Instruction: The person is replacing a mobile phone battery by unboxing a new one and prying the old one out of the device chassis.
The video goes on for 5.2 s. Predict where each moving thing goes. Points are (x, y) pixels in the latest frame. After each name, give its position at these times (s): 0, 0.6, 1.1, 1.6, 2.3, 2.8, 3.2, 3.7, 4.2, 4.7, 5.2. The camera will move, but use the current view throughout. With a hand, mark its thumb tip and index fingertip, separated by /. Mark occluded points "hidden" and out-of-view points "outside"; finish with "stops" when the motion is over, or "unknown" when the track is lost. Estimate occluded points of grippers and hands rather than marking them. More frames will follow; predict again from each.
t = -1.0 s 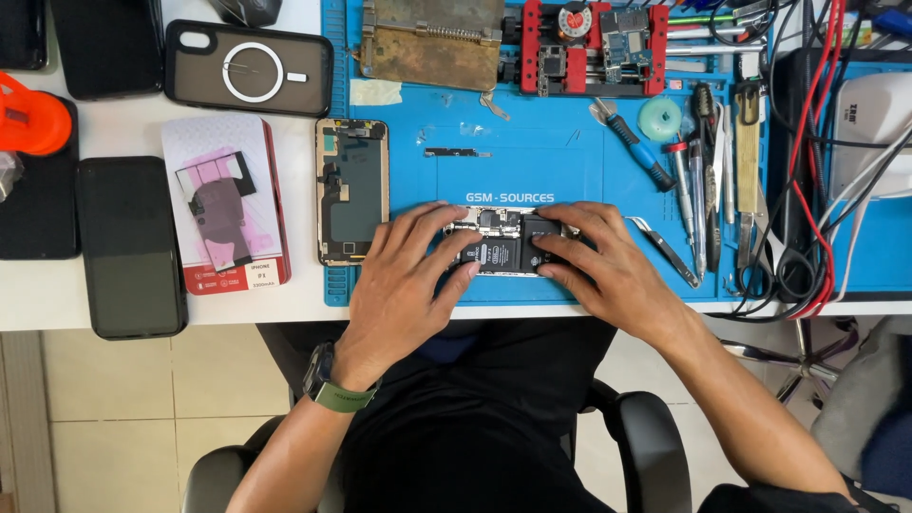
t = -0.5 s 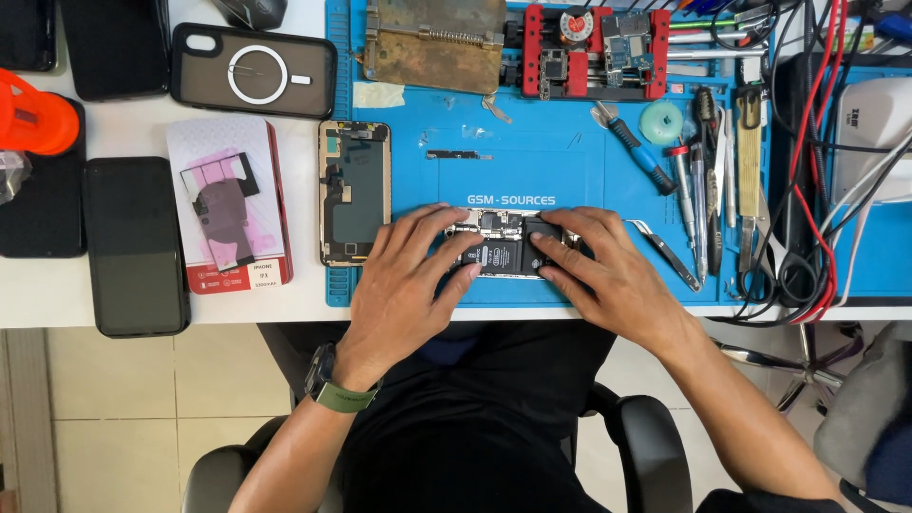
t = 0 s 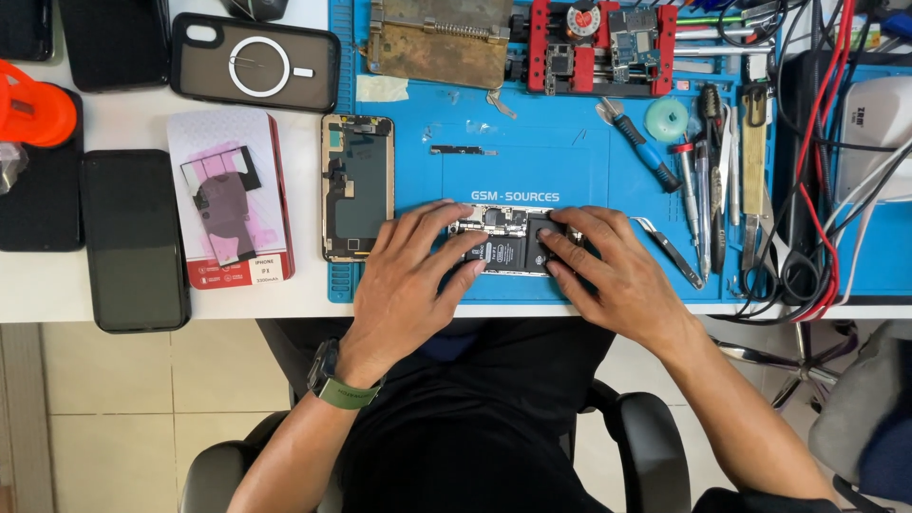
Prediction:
opened phone chassis with black battery: (513, 239) (513, 239) (512, 246) (510, 285) (562, 358) (566, 368) (564, 349) (560, 305) (554, 300) (548, 298) (548, 304)
left hand: (482, 261)/(486, 237) (481, 260)/(484, 238) (465, 267)/(448, 223) (473, 337)/(439, 266) (520, 380)/(526, 345) (560, 384)/(552, 354) (551, 363)/(547, 342) (539, 365)/(546, 325) (521, 403)/(541, 315) (516, 402)/(520, 299) (526, 415)/(517, 304)
right hand: (550, 261)/(538, 236) (538, 296)/(531, 269) (545, 280)/(550, 198) (536, 301)/(552, 286) (582, 383)/(599, 374) (599, 377)/(595, 366) (598, 370)/(597, 358) (565, 337)/(571, 319) (588, 321)/(579, 309) (585, 329)/(578, 317) (581, 336)/(575, 324)

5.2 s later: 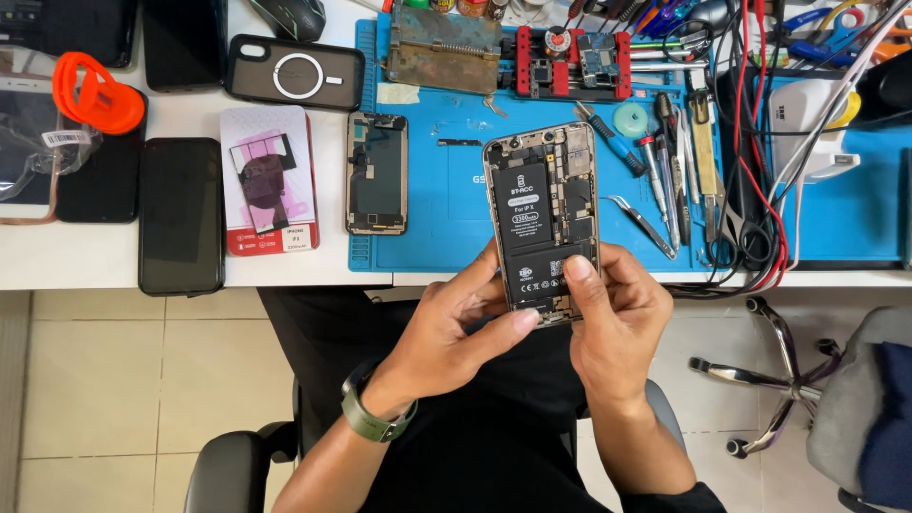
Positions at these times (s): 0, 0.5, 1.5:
opened phone chassis with black battery: (543, 225) (539, 229) (501, 235)
left hand: (531, 320)/(519, 225) (524, 314)/(514, 225) (483, 215)/(483, 206)
right hand: (571, 255)/(566, 250) (563, 262)/(559, 254) (521, 273)/(537, 225)

